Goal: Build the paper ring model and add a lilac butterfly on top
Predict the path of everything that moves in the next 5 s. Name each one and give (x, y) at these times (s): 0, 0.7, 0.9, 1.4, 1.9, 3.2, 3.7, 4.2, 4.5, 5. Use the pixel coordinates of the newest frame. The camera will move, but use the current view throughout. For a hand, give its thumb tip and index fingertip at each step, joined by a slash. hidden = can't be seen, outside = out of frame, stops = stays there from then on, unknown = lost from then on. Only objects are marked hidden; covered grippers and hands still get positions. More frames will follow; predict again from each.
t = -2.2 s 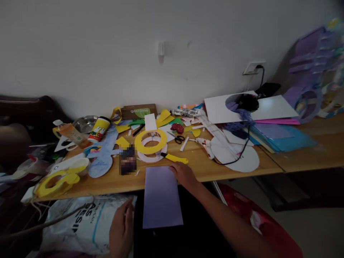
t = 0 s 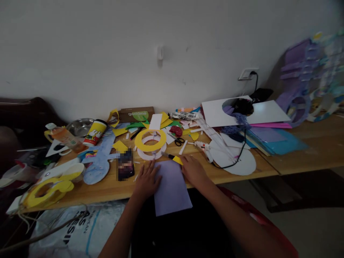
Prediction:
lilac paper sheet: (171, 188) (170, 186) (170, 182) (171, 172) (161, 169) (165, 198) (164, 187) (168, 194) (167, 190) (165, 184)
yellow utility knife: (177, 160) (184, 161) (183, 159) (187, 162) stops
left hand: (161, 176)/(160, 166) (153, 179)/(155, 168) (154, 182)/(154, 169) (153, 176)/(156, 166) (153, 187)/(147, 183) (137, 223)/(140, 211) (147, 197)/(146, 190) (157, 178)/(159, 167) (154, 176)/(155, 164) (152, 174)/(154, 163)
right hand: (184, 165)/(179, 159) (188, 168)/(185, 162) (185, 172)/(181, 164) (156, 197)/(154, 184) (175, 197)/(165, 191) (189, 191)/(186, 177) (160, 181)/(161, 169) (166, 172)/(168, 160) (154, 172)/(155, 160) (158, 186)/(161, 169)

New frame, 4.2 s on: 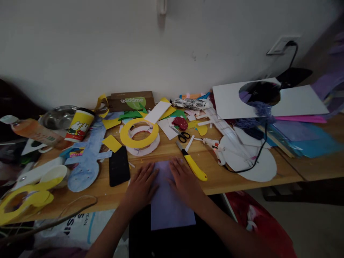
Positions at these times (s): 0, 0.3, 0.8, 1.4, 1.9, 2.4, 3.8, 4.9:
lilac paper sheet: (169, 196) (168, 193) (165, 186) (171, 182) (158, 190) (165, 173) (170, 175) (144, 189)
left hand: (157, 185)/(160, 170) (153, 182)/(154, 167) (151, 180)/(153, 166) (150, 180)/(149, 168) (138, 193)/(139, 191) (146, 223)/(148, 207) (175, 209)/(174, 192) (130, 228)/(124, 218)
right hand: (168, 178)/(170, 163) (154, 180)/(154, 163) (158, 198)/(162, 174) (165, 221)/(156, 208) (173, 187)/(171, 167) unknown

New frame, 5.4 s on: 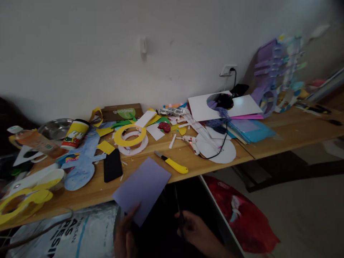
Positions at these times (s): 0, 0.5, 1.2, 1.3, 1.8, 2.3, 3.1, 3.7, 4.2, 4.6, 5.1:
black-handled scissors: (180, 214) (168, 208) (175, 224) (174, 220) (173, 213) (176, 218) (177, 218) (178, 217) (180, 216) (183, 216) (185, 215)
left hand: (131, 225)/(135, 209) (142, 214)/(139, 204) (160, 205)/(161, 205) (162, 207)/(165, 209) (163, 203)/(166, 201) (165, 207)/(170, 204) (171, 209)/(169, 210) (170, 204)/(171, 203) (175, 206)/(175, 207) (177, 207)/(178, 207) (176, 209)/(176, 207)
right hand: (175, 223)/(176, 219) (162, 214)/(169, 221) (176, 236)/(176, 237) (174, 232)/(173, 233) (172, 223)/(169, 225) (177, 230)/(174, 231) (179, 231)/(177, 232) (181, 229)/(178, 230) (182, 228)/(180, 231) (183, 225)/(181, 231) (183, 223)/(185, 231)

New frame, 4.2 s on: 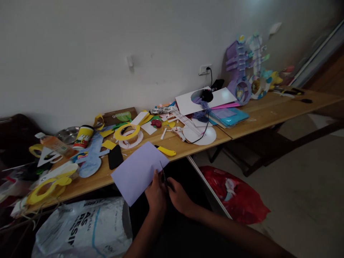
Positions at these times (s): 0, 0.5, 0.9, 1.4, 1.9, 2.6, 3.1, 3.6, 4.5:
lilac paper sheet: (139, 172) (141, 173) (142, 169) (143, 165) (147, 160) (147, 154) (157, 154) (164, 166) (163, 152)
black-handled scissors: (165, 180) (167, 179) (168, 178) (168, 178) (168, 179) (169, 180) (169, 178) (172, 180) (175, 186)
left hand: (158, 170)/(160, 173) (160, 171)/(162, 173) (159, 171)/(161, 173) (157, 173)/(155, 171) (150, 166)/(144, 160) (154, 165)/(149, 157) (160, 169)/(159, 168) (158, 174)/(153, 172) (149, 176)/(150, 174)
right hand: (166, 186)/(164, 189) (166, 184)/(166, 188) (166, 183)/(168, 188) (167, 184)/(168, 188) (170, 187)/(169, 189) (169, 187)/(171, 189) (173, 185)/(170, 184) (174, 186)/(167, 181) (176, 195)/(180, 197)

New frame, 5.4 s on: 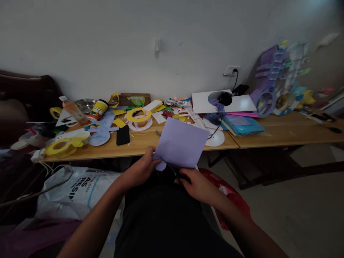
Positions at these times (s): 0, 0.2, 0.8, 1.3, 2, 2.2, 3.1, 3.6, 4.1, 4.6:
lilac paper sheet: (182, 144) (186, 146) (180, 148) (155, 138) (153, 145) (151, 147) (158, 144) (166, 143) (168, 148) (175, 143)
black-handled scissors: (177, 174) (177, 175) (178, 174) (198, 170) (172, 175) (173, 175) (173, 174) (176, 175) (177, 177) (177, 172)
left hand: (160, 160)/(161, 154) (161, 161)/(161, 155) (160, 157)/(157, 162) (157, 154)/(153, 159) (162, 157)/(162, 167) (165, 158)/(164, 169) (169, 159)/(167, 172) (170, 162)/(161, 174) (168, 164)/(163, 171) (171, 160)/(172, 161)
right hand: (179, 179)/(179, 183) (180, 181)/(179, 183) (183, 179)/(182, 184) (199, 181)/(201, 179) (175, 186)/(176, 187) (175, 185)/(175, 185) (177, 184)/(172, 182) (179, 183)/(176, 184) (182, 184)/(180, 185) (183, 182)/(180, 180)

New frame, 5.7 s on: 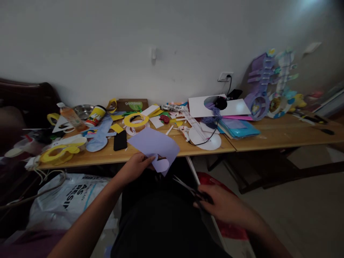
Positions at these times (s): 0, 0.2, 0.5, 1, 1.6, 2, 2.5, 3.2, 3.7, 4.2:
lilac paper sheet: (155, 145) (158, 148) (173, 156) (178, 168) (186, 163) (189, 165) (187, 174) (181, 173) (178, 172) (175, 171)
black-handled scissors: (195, 192) (198, 186) (180, 184) (170, 191) (173, 183) (173, 182) (173, 180) stops
left hand: (157, 157)/(157, 167) (157, 162)/(156, 162) (157, 159)/(159, 161) (159, 165)/(164, 164) (166, 169)/(164, 167) (168, 169)/(166, 169) (168, 172)/(165, 166) (165, 167)/(163, 167) (165, 168)/(161, 171) (163, 169)/(159, 172)
right hand: (198, 204)/(203, 206) (202, 198)/(204, 200) (179, 191)/(186, 195) (167, 198)/(169, 202) (170, 191)/(169, 192) (172, 191)/(171, 191) (174, 189)/(171, 187) (175, 189)/(171, 179) (176, 189)/(171, 183) (174, 184)/(169, 179)

